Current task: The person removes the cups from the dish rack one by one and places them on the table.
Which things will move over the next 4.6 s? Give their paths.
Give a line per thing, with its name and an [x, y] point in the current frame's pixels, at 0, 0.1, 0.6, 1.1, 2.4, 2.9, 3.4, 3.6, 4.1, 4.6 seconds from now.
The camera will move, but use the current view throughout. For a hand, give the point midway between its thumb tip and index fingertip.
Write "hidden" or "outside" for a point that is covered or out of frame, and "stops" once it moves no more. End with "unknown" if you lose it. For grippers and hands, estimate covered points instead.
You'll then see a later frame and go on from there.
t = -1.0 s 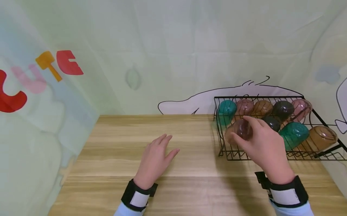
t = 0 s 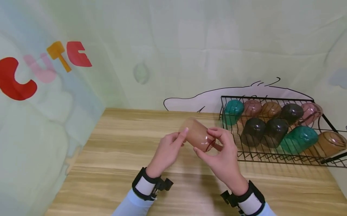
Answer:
translucent pink cup: [197, 135] [196, 136] [196, 135] [195, 132] [119, 118] [118, 120] stops
left hand: [181, 134] [181, 133] [181, 128] [179, 123] [112, 113] [111, 116] [111, 118] [108, 117] [127, 107] [170, 123]
right hand: [195, 140] [193, 141] [191, 141] [191, 139] [240, 127] [242, 127] [244, 127] [245, 127] [247, 118] [238, 123]

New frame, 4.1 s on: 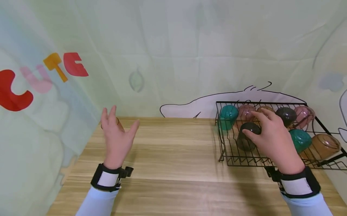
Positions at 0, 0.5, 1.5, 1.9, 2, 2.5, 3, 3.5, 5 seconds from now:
translucent dark gray cup: [248, 136] [248, 136] [244, 138] [244, 140] [245, 140] [246, 139] [239, 125] [207, 127] [191, 136]
left hand: [122, 114] [165, 129] [174, 141] [175, 142] [175, 142] [174, 140] [171, 134] [176, 132] [179, 135]
right hand: [240, 122] [232, 127] [236, 132] [238, 134] [239, 134] [240, 132] [233, 125] [204, 130] [189, 145]

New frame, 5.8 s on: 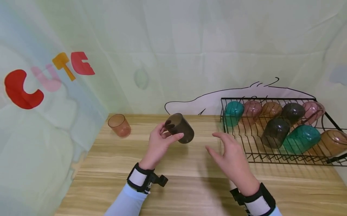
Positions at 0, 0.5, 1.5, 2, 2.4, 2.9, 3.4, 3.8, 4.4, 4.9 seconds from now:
translucent dark gray cup: [181, 128] [152, 122] [138, 124] stops
left hand: [171, 128] [145, 122] [133, 124] [132, 124] [130, 122] [148, 119] [170, 127] [174, 132] [175, 136] [175, 136]
right hand: [203, 140] [207, 137] [203, 138] [203, 138] [212, 131] [229, 115] [226, 106] [222, 108] [224, 110] [227, 113]

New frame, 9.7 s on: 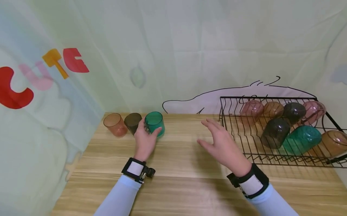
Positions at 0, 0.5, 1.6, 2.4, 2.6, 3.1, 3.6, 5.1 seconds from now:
translucent pink cup: [252, 111] [252, 111] hidden [245, 113] [246, 112] [240, 108] [230, 105] [197, 124]
left hand: [149, 122] [146, 123] [172, 128] [181, 138] [181, 138] [178, 135] [177, 132] [182, 115]
right hand: [193, 130] [194, 131] [225, 113] [237, 112] [238, 111] [237, 107] [229, 109] [195, 130]

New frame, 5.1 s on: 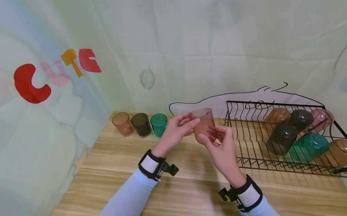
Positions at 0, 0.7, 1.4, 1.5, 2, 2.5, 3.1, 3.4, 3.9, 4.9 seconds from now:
translucent pink cup: [204, 125] [200, 128] [196, 126] [192, 125] [180, 124] [180, 124] [177, 123] stops
left hand: [189, 116] [192, 119] [188, 119] [185, 119] [175, 119] [174, 120] [172, 121] [171, 121] [172, 114] [185, 132]

